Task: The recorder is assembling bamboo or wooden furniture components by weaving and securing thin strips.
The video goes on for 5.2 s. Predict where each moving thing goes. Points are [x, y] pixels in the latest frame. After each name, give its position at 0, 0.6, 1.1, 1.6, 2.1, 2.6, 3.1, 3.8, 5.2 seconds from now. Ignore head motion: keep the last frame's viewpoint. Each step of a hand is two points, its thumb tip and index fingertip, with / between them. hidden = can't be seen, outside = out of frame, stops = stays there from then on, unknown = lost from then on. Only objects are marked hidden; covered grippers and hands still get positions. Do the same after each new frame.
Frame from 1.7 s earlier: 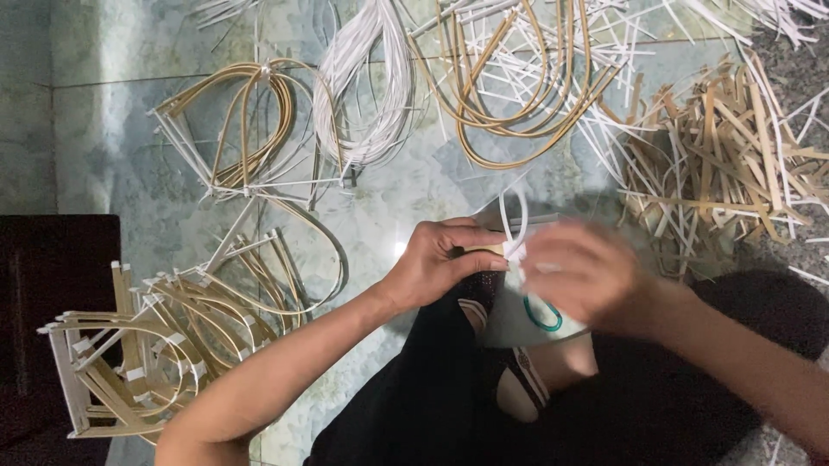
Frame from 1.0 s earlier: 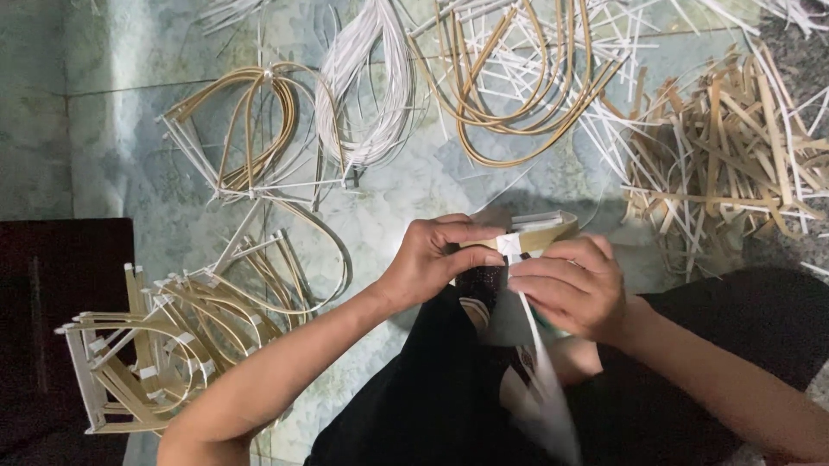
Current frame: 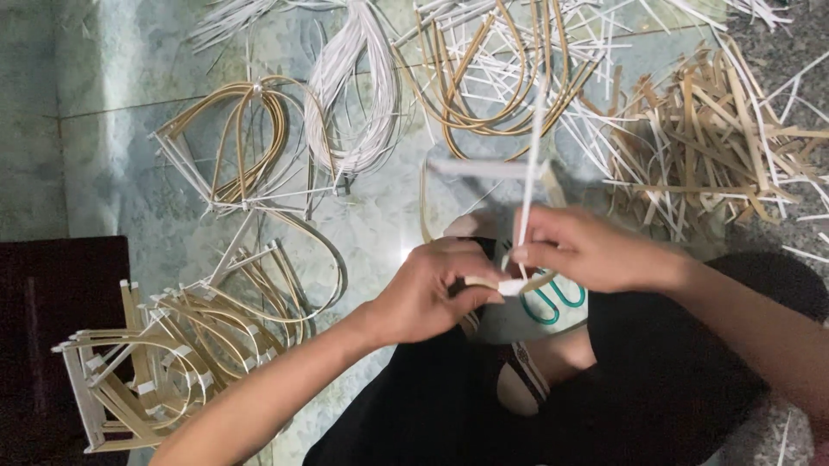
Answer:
U-shaped bamboo frame with white crossbar: [499, 227] [627, 140] [573, 201] [617, 254] [614, 258] [620, 259] [614, 261] [609, 254] [408, 204]
white binding strip: [531, 181] [519, 267] [501, 255] [499, 222] [507, 218] [513, 220] [516, 220] [510, 223] [509, 275]
left hand: [496, 299]/[504, 280] [504, 314]/[523, 306] [498, 258]/[508, 260] [476, 223]/[488, 236] [476, 224]/[495, 222] [481, 223]/[500, 222] [480, 224]/[496, 223] [478, 223]/[495, 227] [481, 235]/[500, 230]
right hand: [518, 251]/[521, 248] [534, 265]/[548, 257] [521, 265]/[517, 259] [532, 232]/[514, 206] [510, 224]/[513, 207] [506, 225]/[504, 208] [502, 229]/[500, 213] [499, 225]/[497, 213] [504, 311]/[499, 308]

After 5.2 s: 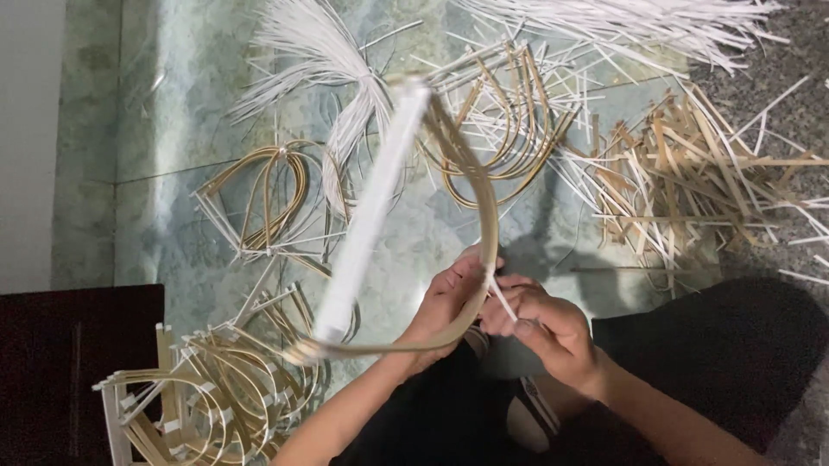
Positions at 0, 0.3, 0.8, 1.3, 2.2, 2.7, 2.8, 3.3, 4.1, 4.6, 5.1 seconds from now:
U-shaped bamboo frame with white crossbar: [414, 239] [382, 265] [366, 281] [368, 298] [389, 261] [429, 191] [453, 209] [503, 242] [503, 242] [504, 238] [488, 250]
green-handled scissors: [545, 313] [545, 313] [551, 314] [540, 344] [557, 338] [554, 316] stops
white binding strip: [503, 300] [500, 311] [498, 295] [484, 259] hidden hidden hidden hidden hidden hidden hidden
white binding strip: hidden hidden hidden hidden hidden [558, 262] [567, 267] [515, 263] [503, 263] [518, 284] [559, 346]
left hand: [480, 267]/[497, 263] [489, 268]/[502, 281] [473, 250]/[491, 248] [453, 237]/[464, 227] [340, 207]/[350, 196] [445, 250]/[426, 175] [447, 252]/[432, 182] [490, 272]/[491, 226] [504, 280]/[520, 264] [493, 257]/[497, 260] [509, 290]/[519, 279]
right hand: [499, 334]/[495, 331] [522, 337]/[528, 352] [557, 305]/[550, 292] [548, 373]/[542, 354] [551, 338]/[565, 324] [580, 261]/[578, 254] [565, 271]/[565, 265] [531, 274]/[520, 263] [521, 267]/[515, 253] [537, 278]/[512, 276] [526, 279]/[512, 269]

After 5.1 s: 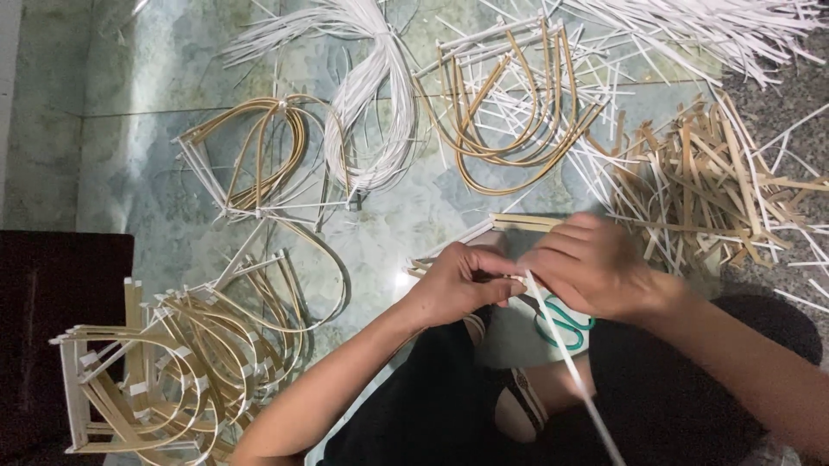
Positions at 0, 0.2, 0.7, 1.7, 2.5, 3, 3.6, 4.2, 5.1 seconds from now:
U-shaped bamboo frame with white crossbar: [499, 246] [499, 246] [503, 248] [500, 260] [501, 246] [500, 259] [501, 248] [509, 231] [482, 205]
white binding strip: [567, 356] [493, 356] [520, 267] [510, 212] [522, 323] [534, 240] [536, 283] [528, 293] [549, 206]
left hand: [516, 290]/[527, 280] [517, 300]/[528, 284] [512, 276]/[520, 276] [518, 304]/[531, 277] [516, 287]/[528, 280] [521, 296]/[532, 291] [518, 286]/[535, 280] [512, 302]/[524, 292] [505, 229]/[501, 214]
right hand: [538, 282]/[526, 270] [533, 270]/[530, 264] [546, 251]/[540, 243] [527, 267]/[538, 273] [535, 266]/[527, 256] [537, 263]/[542, 273] [536, 275]/[528, 267] [577, 236]/[572, 242] [508, 212]/[505, 208]

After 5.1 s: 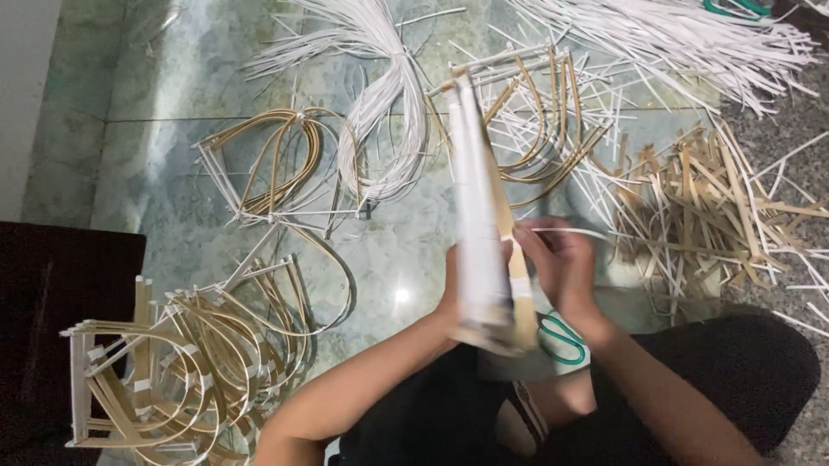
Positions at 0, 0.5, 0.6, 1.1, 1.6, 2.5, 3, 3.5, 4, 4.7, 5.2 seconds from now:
U-shaped bamboo frame with white crossbar: [492, 227] [539, 226] [548, 232] [584, 247] [587, 241] [597, 267] [591, 273] [617, 315] [481, 189] [510, 178] [461, 176]
green-handled scissors: [560, 338] [560, 338] [560, 338] [560, 338] [560, 338] [560, 338] [560, 338] [560, 338] [560, 338] [560, 338] [560, 321]
white binding strip: [557, 232] [511, 226] [510, 225] [513, 238] [505, 244] [508, 243] [494, 269] [497, 291] [529, 293] [513, 302] [529, 256]
left hand: [513, 251]/[510, 237] [487, 243]/[499, 233] [483, 244]/[495, 230] [491, 239]/[504, 228] [494, 243]/[506, 233] [492, 246]/[506, 236] [482, 243]/[495, 231] [500, 250]/[513, 237] [505, 263]/[512, 221] [518, 268]/[518, 253] [485, 245]/[478, 218]
right hand: [517, 235]/[514, 231] [559, 202]/[542, 208] [537, 209]/[535, 195] [519, 232]/[522, 224] [510, 248]/[511, 231] [511, 251]/[509, 239] [507, 288]/[522, 251] [516, 339]/[499, 325] [557, 276]/[538, 284] [552, 335]/[557, 355] [576, 342]/[580, 324]

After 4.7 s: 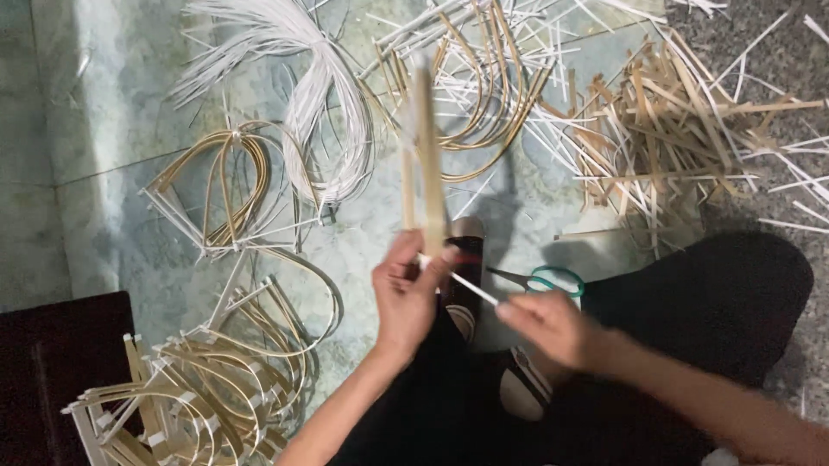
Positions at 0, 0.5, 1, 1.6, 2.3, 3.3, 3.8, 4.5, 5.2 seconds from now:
U-shaped bamboo frame with white crossbar: [425, 168] [377, 180] [385, 177] [359, 223] [338, 213] [451, 237] [452, 236] [456, 231] [455, 243]
green-handled scissors: [541, 283] [536, 284] [495, 292] [526, 291] stops
white binding strip: [473, 287] [469, 242] [483, 225] hidden hidden hidden hidden hidden hidden
white binding strip: [473, 198] [473, 198] [473, 198] [473, 198] [450, 213] [478, 262] [485, 273] [495, 293] [519, 336]
left hand: [458, 259]/[455, 243] [420, 244]/[408, 216] [439, 247]/[431, 221] [376, 240]/[363, 205] [366, 255]/[361, 214] [465, 272]/[472, 256] [469, 270]/[478, 255] [477, 292]/[484, 277] [464, 269]/[473, 262]
right hand: [517, 311]/[529, 329] [556, 302]/[555, 283] [481, 308]/[496, 283] [457, 250]/[465, 247] [440, 234]/[444, 225] [500, 261]/[494, 246] [493, 271]/[469, 257] [499, 288]/[495, 271] [487, 288]/[477, 282]

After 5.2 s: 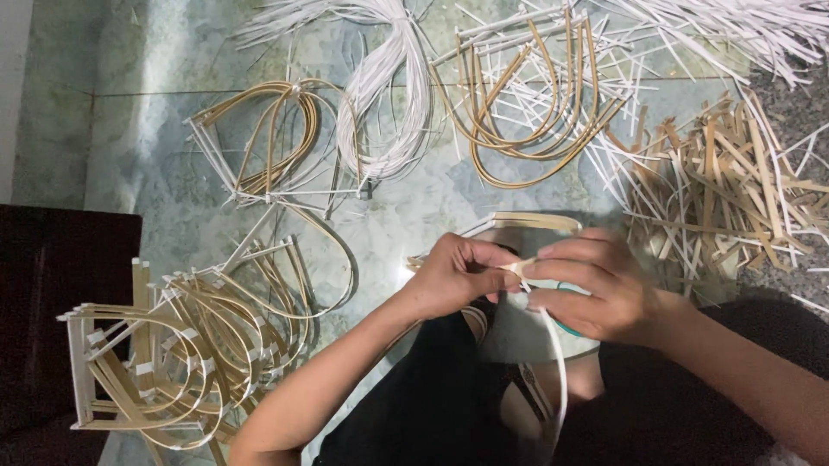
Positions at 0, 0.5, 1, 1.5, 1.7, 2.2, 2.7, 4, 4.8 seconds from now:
U-shaped bamboo frame with white crossbar: [512, 246] [501, 248] [512, 243] [501, 245] [500, 250] [512, 241] [498, 248] [498, 251] [604, 190]
white binding strip: [557, 356] [525, 259] [517, 271] [532, 200] [530, 263] [521, 269] [528, 274] [536, 280] [534, 268]
left hand: [511, 274]/[521, 269] [521, 298]/[523, 278] [511, 271]/[518, 269] [520, 289]/[531, 279] [523, 295]/[531, 282] [515, 272]/[519, 278] [523, 293]/[532, 286] [523, 297]/[531, 287] [517, 313]/[539, 300]
right hand: [536, 300]/[532, 291] [527, 261]/[537, 260] [541, 282]/[536, 280] [535, 270]/[541, 269] [532, 262]/[539, 263] [541, 275]/[542, 260] [533, 263]/[534, 255] [544, 268]/[541, 259] [550, 293]/[533, 291]

